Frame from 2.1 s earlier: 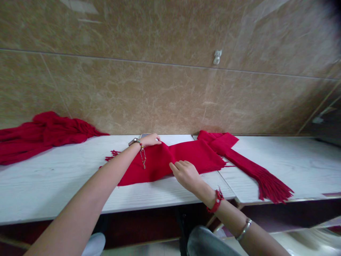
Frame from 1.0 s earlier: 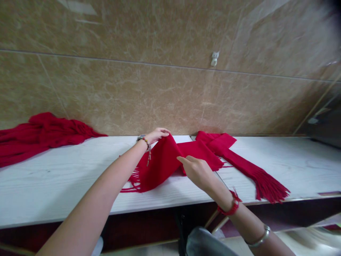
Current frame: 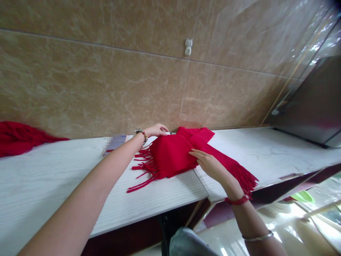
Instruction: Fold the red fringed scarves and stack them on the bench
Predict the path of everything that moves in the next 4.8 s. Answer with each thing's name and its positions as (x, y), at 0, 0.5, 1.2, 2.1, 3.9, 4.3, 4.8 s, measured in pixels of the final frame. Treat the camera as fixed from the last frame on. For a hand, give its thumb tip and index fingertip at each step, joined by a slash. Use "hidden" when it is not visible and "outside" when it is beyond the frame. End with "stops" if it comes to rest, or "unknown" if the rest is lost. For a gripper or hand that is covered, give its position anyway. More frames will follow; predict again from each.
red fringed scarf: (172, 155) (174, 156) (170, 156) (170, 152) (117, 179) (85, 187) (84, 189)
left hand: (167, 135)/(169, 132) (168, 139)/(167, 135) (174, 173)/(174, 150) (170, 164)/(176, 160) (115, 171)/(123, 161) (82, 179)/(94, 166) (70, 178)/(71, 168)
right hand: (198, 158)/(187, 152) (199, 159)/(189, 152) (190, 161)/(180, 156) (186, 161)/(179, 157) (118, 177)/(121, 163) (87, 184)/(99, 167) (87, 175)/(94, 164)

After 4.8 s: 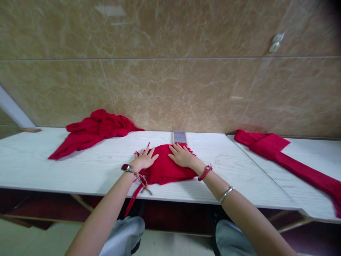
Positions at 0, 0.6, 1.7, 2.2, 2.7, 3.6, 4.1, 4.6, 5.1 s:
red fringed scarf: (164, 165) (169, 163) (170, 158) (166, 157) (163, 157) (163, 164) (163, 165) (161, 164) (159, 163)
left hand: (157, 155)/(153, 148) (168, 166)/(166, 154) (187, 181)/(190, 160) (169, 171)/(182, 158) (145, 162)/(159, 152) (171, 178)/(176, 167) (179, 160)/(177, 155) (187, 161)/(185, 154) (189, 160)/(186, 152)
right hand: (168, 156)/(168, 149) (174, 160)/(173, 151) (195, 169)/(188, 160) (196, 169)/(190, 161) (208, 172)/(201, 164) (195, 178)/(191, 167) (189, 162)/(188, 153) (198, 156)/(199, 147) (196, 156)/(196, 150)

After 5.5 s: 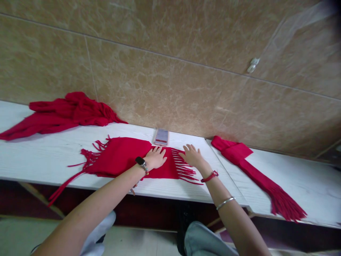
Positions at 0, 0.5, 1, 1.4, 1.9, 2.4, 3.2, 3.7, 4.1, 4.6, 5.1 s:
red fringed scarf: (137, 158) (136, 159) (137, 158) (136, 159) (136, 162) (146, 161) stops
left hand: (167, 157)/(165, 151) (162, 156)/(161, 150) (156, 155)/(157, 146) (145, 155)/(151, 147) (123, 142)/(130, 136) (124, 147)/(130, 142) (164, 160)/(164, 152) (156, 153)/(154, 145) unknown
right hand: (179, 154)/(182, 149) (169, 161)/(168, 153) (183, 160)/(182, 152) (158, 166)/(157, 156) (169, 169)/(166, 159) (198, 171)/(192, 162) (179, 167)/(175, 158) (172, 162)/(171, 151) (170, 159)/(169, 150) (205, 162)/(200, 159) (176, 168)/(173, 158)

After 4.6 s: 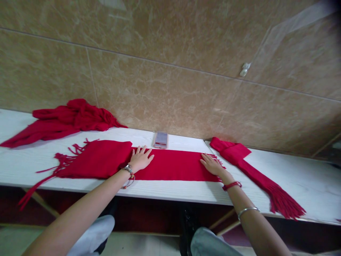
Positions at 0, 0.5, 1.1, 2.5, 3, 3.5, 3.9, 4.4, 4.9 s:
red fringed scarf: (147, 164) (146, 163) (140, 165) (137, 164) (138, 165) (135, 166) (130, 165) (133, 164) (135, 161)
left hand: (153, 155)/(151, 149) (159, 163)/(158, 155) (123, 163)/(130, 148) (129, 156)/(129, 147) (126, 155)/(122, 149) (134, 167)/(137, 160) (119, 160)/(120, 152) (119, 158)/(119, 151) (157, 161)/(157, 154)
right hand: (204, 163)/(199, 160) (176, 169)/(173, 160) (164, 168)/(162, 157) (160, 173)/(156, 164) (173, 173)/(168, 168) (141, 159)/(141, 150) (130, 170)/(130, 159) (193, 164)/(189, 158) (179, 173)/(175, 163)

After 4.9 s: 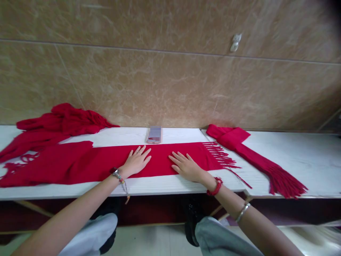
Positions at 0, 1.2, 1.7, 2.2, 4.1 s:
left hand: (151, 157)/(151, 150) (141, 159)/(142, 150) (144, 155)/(145, 147) (135, 153)/(134, 145) (111, 155)/(113, 148)
right hand: (173, 167)/(169, 157) (208, 157)/(203, 154) (172, 156)/(169, 148) (193, 150)/(191, 147) (199, 155)/(194, 151)

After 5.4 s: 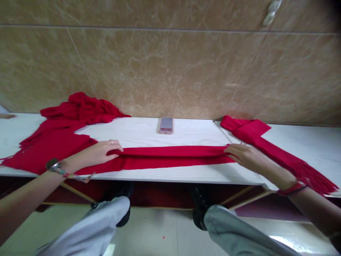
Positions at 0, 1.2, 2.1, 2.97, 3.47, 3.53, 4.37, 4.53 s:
red fringed scarf: (140, 158) (140, 160) (138, 150) stops
left hand: (119, 154)/(122, 154) (113, 165)/(127, 168) (150, 153)/(158, 148) (173, 154)/(178, 147) stops
right hand: (228, 153)/(222, 155) (236, 160)/(229, 159) (190, 152)/(185, 144) (199, 153)/(192, 147) (233, 145)/(224, 145) (228, 146)/(221, 147) (230, 155)/(227, 160) (243, 153)/(242, 158)

